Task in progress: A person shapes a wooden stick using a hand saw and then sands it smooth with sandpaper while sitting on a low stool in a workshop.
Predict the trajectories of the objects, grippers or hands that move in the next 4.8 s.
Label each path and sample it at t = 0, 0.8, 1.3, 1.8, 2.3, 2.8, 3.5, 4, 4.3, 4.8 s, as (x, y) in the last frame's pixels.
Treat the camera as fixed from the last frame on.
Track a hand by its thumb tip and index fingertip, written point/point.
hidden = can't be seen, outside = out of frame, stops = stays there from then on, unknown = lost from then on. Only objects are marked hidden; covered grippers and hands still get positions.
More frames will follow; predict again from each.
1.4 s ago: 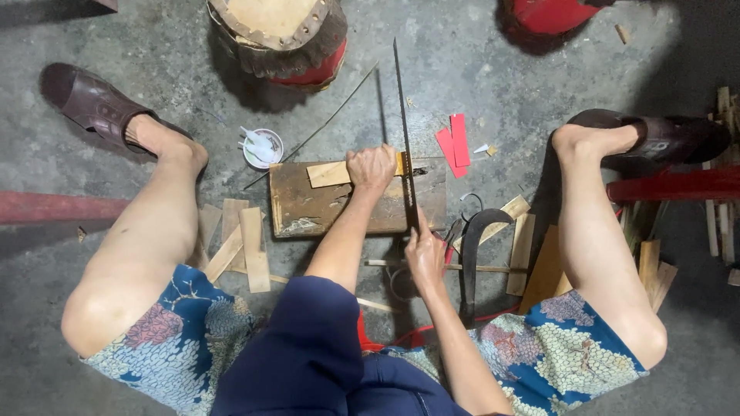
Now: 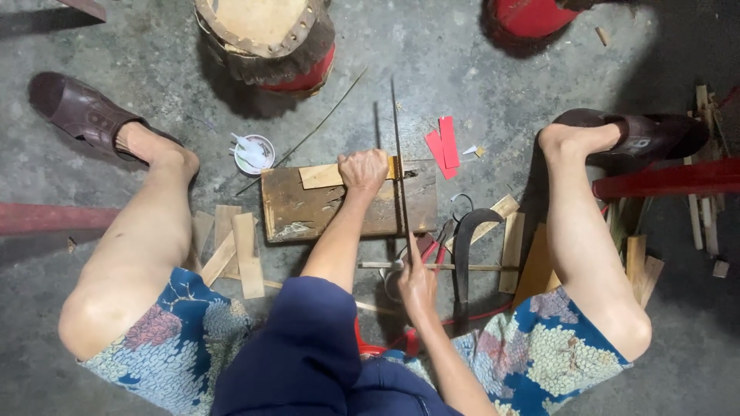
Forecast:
hand saw: (402, 183) (409, 171) (430, 162) (426, 157) (420, 169) (412, 184) (418, 190) (418, 173) (404, 169) (386, 167)
flat wooden stick with yellow end: (350, 172) (351, 172) (352, 172) (349, 159) (357, 149) (365, 181) (343, 190) (339, 176) stops
left hand: (376, 151)/(376, 167) (374, 150)/(375, 165) (398, 163)/(391, 157) (381, 170)/(383, 161) (359, 141)/(355, 131) (319, 140)/(319, 128) (362, 157)/(360, 138) (385, 161)/(379, 156) (379, 154)/(372, 170) (372, 153)/(371, 169)
right hand: (406, 267)/(408, 233) (415, 251)/(420, 218) (423, 242)/(430, 218) (414, 236)/(420, 213) (409, 236)/(403, 224) (403, 246)/(411, 218) (403, 248)/(420, 218) (410, 247)/(418, 226) (406, 247)/(409, 228) (401, 255)/(400, 229)

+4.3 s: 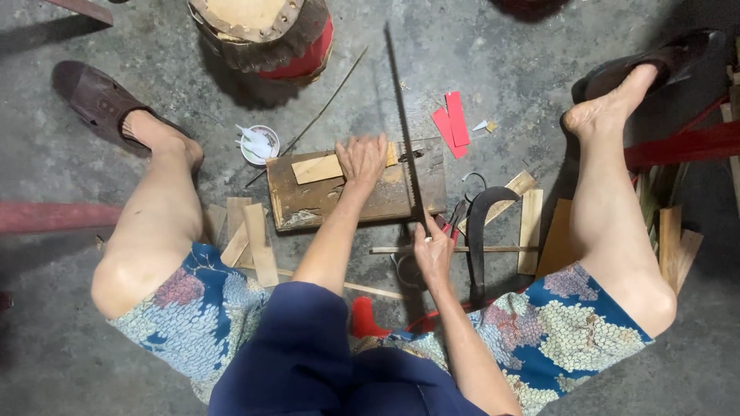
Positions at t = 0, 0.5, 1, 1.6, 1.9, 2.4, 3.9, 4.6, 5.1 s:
hand saw: (408, 148) (390, 147) (392, 153) (388, 141) (393, 153) (391, 139) (395, 157) (406, 156) (400, 147)
left hand: (384, 135)/(379, 152) (377, 134)/(377, 151) (376, 137)/(377, 152) (375, 138)/(376, 154) (374, 138)/(376, 151) (377, 141)/(378, 154) (378, 164)/(371, 142) (384, 158)/(379, 143) (373, 136)/(372, 151)
right hand: (415, 228)/(417, 208) (411, 237)/(408, 211) (413, 245)/(410, 217) (410, 226)/(405, 199) (414, 239)/(410, 212) (405, 224)/(404, 197) (411, 238)/(411, 217) stops

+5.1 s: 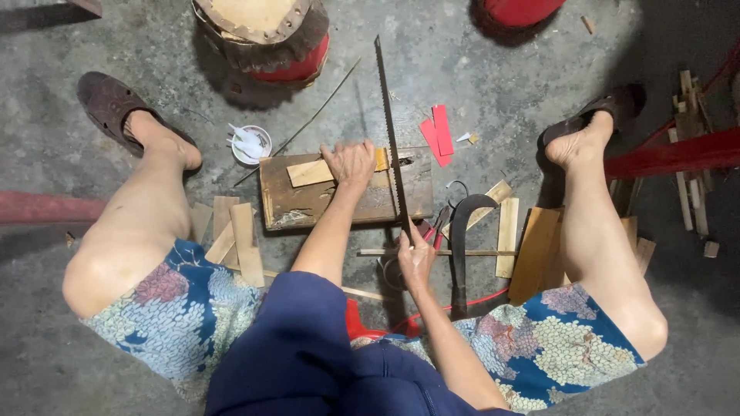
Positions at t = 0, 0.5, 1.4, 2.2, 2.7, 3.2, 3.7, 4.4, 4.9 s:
left hand: (366, 140)/(364, 155) (364, 144)/(364, 158) (363, 142)/(363, 158) (364, 141)/(364, 156) (364, 142)/(367, 158) (367, 144)/(368, 158) (368, 145)/(368, 155) (365, 142)/(368, 163) (372, 138)/(370, 140)
right hand: (401, 236)/(403, 217) (399, 233)/(399, 213) (402, 228)/(399, 202) (402, 228)/(399, 202) (401, 254)/(399, 226) (402, 237)/(399, 207) (399, 226)/(398, 197) (404, 234)/(402, 201) (407, 227)/(408, 200)

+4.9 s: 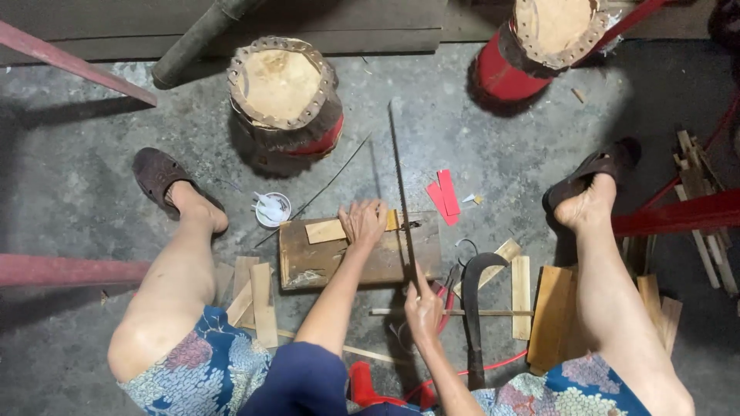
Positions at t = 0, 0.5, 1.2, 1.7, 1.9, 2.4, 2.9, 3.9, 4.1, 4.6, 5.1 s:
hand saw: (404, 208) (426, 202) (436, 200) (431, 207) (419, 211) (404, 215) (405, 224) (406, 224) (407, 228) (405, 230) (405, 222)
left hand: (383, 203)/(381, 204) (403, 216)/(399, 211) (400, 213)/(394, 210) (399, 211)/(395, 212) (389, 201)/(384, 209) (387, 206)/(385, 217) (386, 207)/(387, 217) (387, 210)/(390, 226) (386, 206)/(388, 217) stops
right hand: (416, 287)/(417, 261) (425, 282)/(428, 259) (431, 281)/(435, 259) (430, 284)/(434, 264) (427, 292)/(428, 268) (420, 301)/(417, 275) (418, 311)/(417, 280) (426, 311)/(423, 281) (423, 316)/(421, 285) (417, 317)/(416, 290) (419, 307)/(418, 276)

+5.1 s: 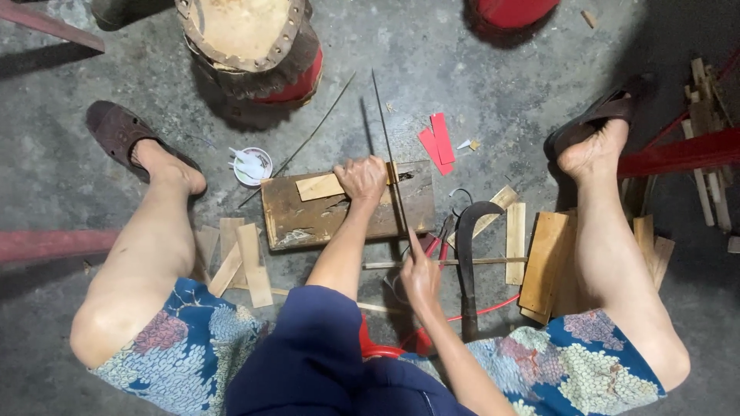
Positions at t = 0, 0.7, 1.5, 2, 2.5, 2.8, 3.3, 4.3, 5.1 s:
hand saw: (393, 173) (396, 188) (396, 181) (392, 169) (393, 180) (393, 180) (395, 186) (395, 171) (400, 179)
right hand: (410, 260)/(408, 229) (413, 278)/(411, 246) (412, 269)/(409, 239) (412, 249)/(409, 216) (411, 262)/(409, 228) (409, 248)/(407, 215) (416, 267)/(412, 233) (419, 254)/(416, 220) (414, 267)/(410, 236)

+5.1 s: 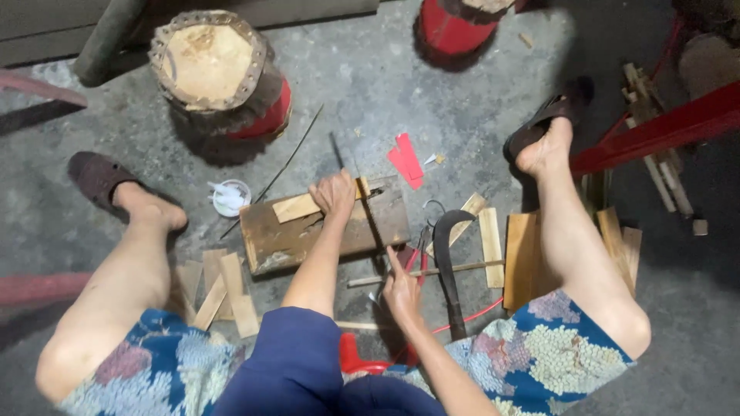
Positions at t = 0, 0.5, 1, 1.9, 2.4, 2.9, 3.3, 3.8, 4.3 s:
hand saw: (370, 196) (372, 205) (373, 198) (372, 190) (405, 177) (372, 184) (376, 181) stops
flat wooden stick with yellow end: (321, 200) (321, 199) (321, 199) (322, 190) (321, 186) (335, 202) (335, 204) (313, 187) (325, 181)
left hand: (342, 172)/(344, 186) (276, 214)/(257, 200) (267, 222)/(242, 227) (346, 191)/(332, 170) (347, 186)/(336, 165) (301, 160)/(333, 174) (308, 161)/(332, 180) (325, 171)/(319, 171) (337, 173)/(331, 162)
right hand: (392, 279)/(386, 249) (386, 273)/(401, 243) (384, 269)/(411, 237) (379, 267)/(407, 238) (398, 253)/(400, 246) (380, 256)/(382, 239) stops

